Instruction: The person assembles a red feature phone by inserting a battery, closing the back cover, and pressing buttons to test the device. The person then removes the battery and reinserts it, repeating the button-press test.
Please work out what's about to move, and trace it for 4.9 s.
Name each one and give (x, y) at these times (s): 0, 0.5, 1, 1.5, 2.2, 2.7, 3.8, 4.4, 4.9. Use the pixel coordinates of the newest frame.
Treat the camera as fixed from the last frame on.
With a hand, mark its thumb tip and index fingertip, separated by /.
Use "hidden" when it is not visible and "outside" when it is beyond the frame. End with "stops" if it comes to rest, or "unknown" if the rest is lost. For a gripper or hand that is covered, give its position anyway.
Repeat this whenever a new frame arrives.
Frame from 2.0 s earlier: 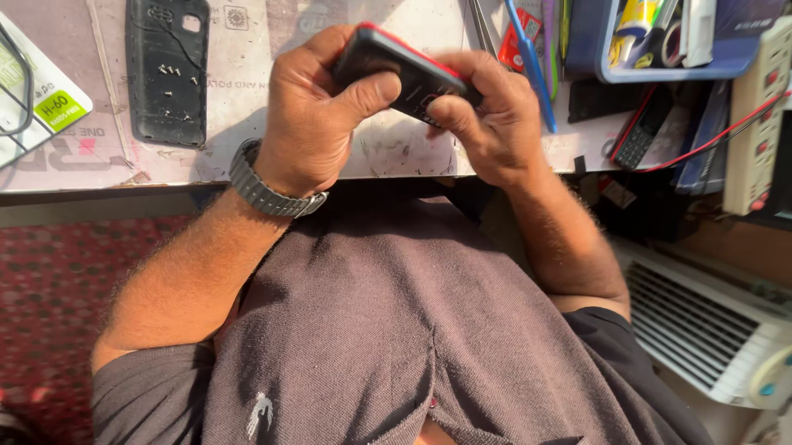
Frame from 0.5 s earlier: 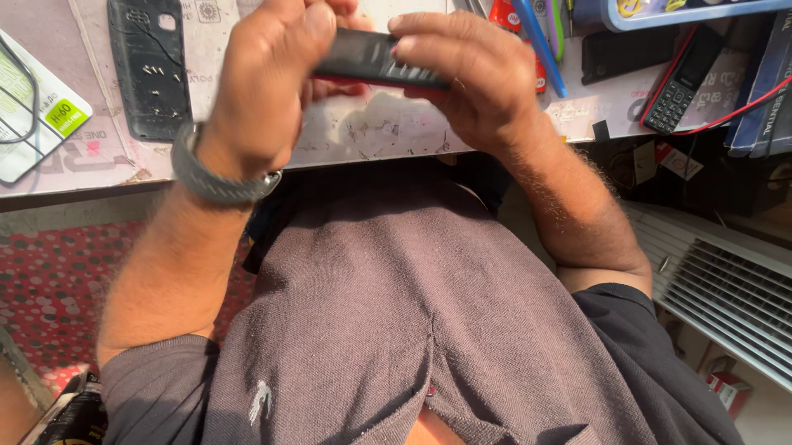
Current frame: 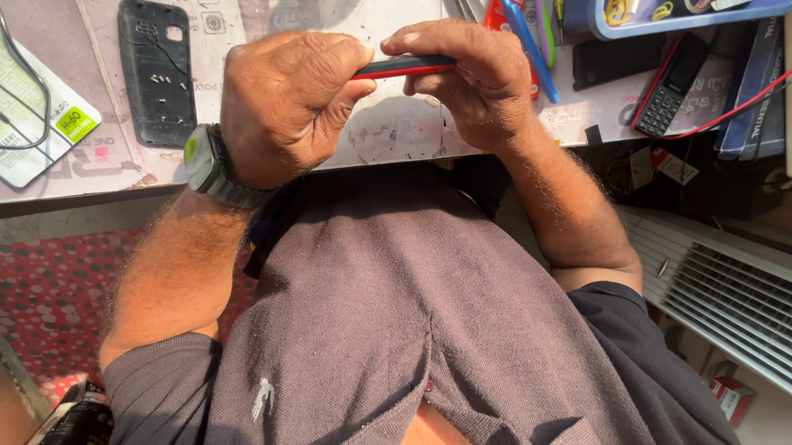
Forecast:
red and black feature phone: (396, 67) (379, 50) (382, 46) (363, 67) (355, 28) (378, 25) (371, 3) (330, 11) (294, 18)
left hand: (371, 91)/(360, 61) (347, 63)/(348, 36) (383, 66)/(381, 24) (351, 83)/(344, 48) outside (379, 68)/(368, 17) (391, 45)/outside outside outside/(317, 5)
right hand: (412, 85)/(408, 41) (415, 74)/(425, 30) (387, 82)/(411, 27) (384, 89)/(401, 48) (420, 23)/(395, 2) (437, 15)/(415, 26) outside unknown

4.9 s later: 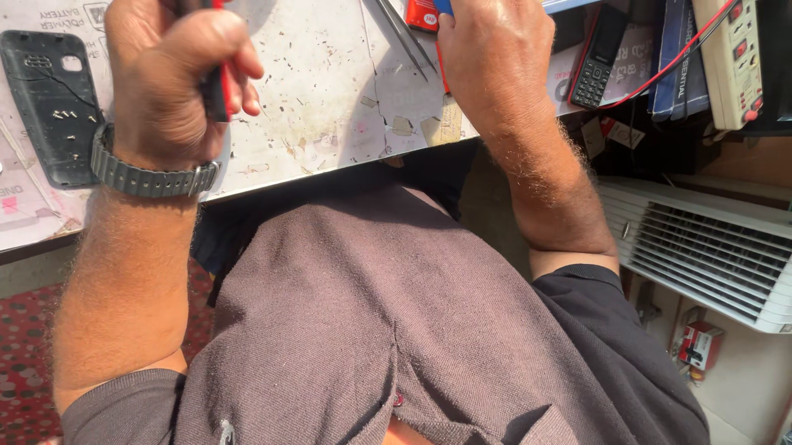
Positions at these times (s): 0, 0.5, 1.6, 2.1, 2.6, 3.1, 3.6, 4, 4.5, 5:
red and black feature phone: (213, 52) (237, 56) (261, 48) (273, 71) (275, 70) (271, 74) (273, 69) (270, 63) (271, 66) (263, 57)
red-orange phone battery: (423, 12) (424, 17) (331, 46) (272, 62) (269, 62) (275, 65) (272, 54) (271, 55) (267, 58) (265, 58)
left hand: (222, 23)/(235, 36) (191, 16)/(276, 28) (214, 9)/(284, 15) (240, 33)/(306, 57) (232, 43)/(295, 52) (240, 50)/(292, 42) (240, 57)/(293, 25) (236, 49)/(285, 15) (238, 54)/(294, 44) (224, 33)/(280, 27)
right hand: (447, 14)/outside (442, 28)/(448, 12) (358, 23)/(346, 17) (315, 38)/(320, 34) (291, 36)/(332, 36) (298, 72)/(314, 36) (298, 75)/(315, 35) (297, 77)/(314, 38) (291, 84)/(305, 42) (275, 129)/(284, 16)

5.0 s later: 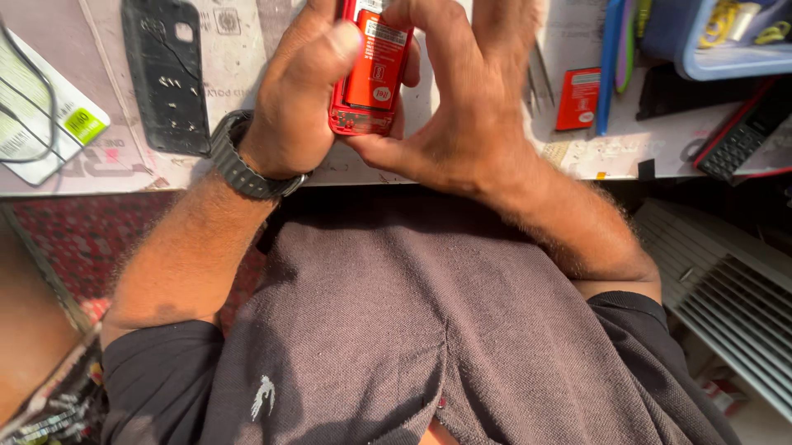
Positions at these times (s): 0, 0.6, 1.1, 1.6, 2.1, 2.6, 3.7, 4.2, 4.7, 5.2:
red and black feature phone: (371, 52) (421, 11) outside outside outside outside outside outside stops
left hand: (339, 30)/(397, 18) outside outside outside outside outside outside outside outside outside
right hand: (362, 121)/(407, 13) (403, 147)/outside (422, 19)/outside (426, 16)/(412, 1) (423, 17)/outside (425, 16)/(415, 5) (424, 16)/(418, 2) (434, 22)/outside (431, 24)/outside (425, 22)/outside

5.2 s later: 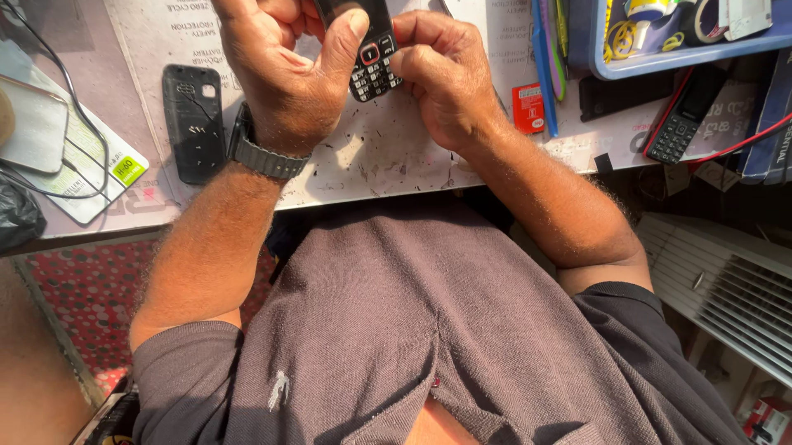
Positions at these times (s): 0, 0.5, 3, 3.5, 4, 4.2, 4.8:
red and black feature phone: (364, 35) (369, 42) hidden hidden (377, 96) stops

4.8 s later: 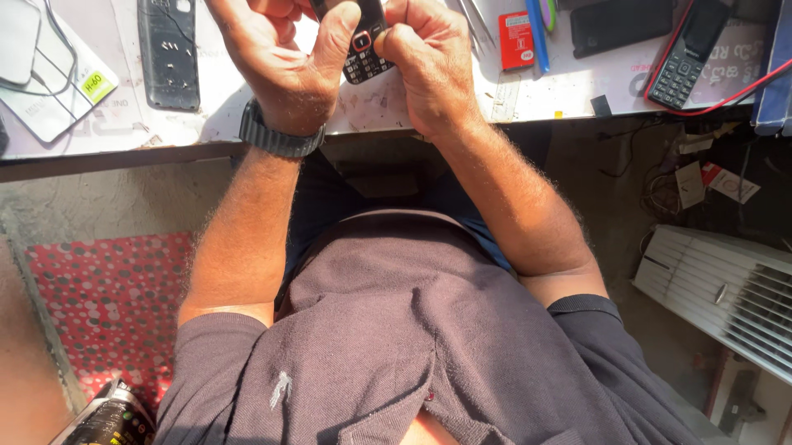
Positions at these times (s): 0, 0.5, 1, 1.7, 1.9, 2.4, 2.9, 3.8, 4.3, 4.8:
right hand: (379, 39)/(367, 28) (380, 41)/(366, 32) (378, 40)/(370, 33) (381, 37)/(364, 27) (384, 38)/(363, 26) (383, 37)/(365, 32) (385, 35)/(376, 33) (384, 35)/(373, 31) (389, 37)/(370, 25) (411, 27)/(374, 14)

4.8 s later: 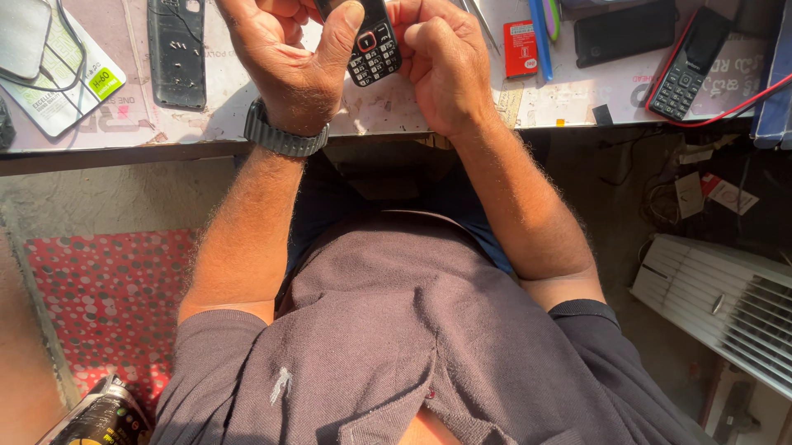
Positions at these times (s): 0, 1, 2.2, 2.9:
red and black feature phone: (361, 27) (385, 14) (335, 15) (316, 35)
red-orange phone battery: hidden hidden (419, 10) (536, 117)
left hand: (353, 13)/outside (371, 10)/outside outside (276, 2)/(324, 13)
right hand: (415, 35)/(379, 21) (382, 38)/(387, 2) outside/(428, 1) (527, 93)/(531, 85)

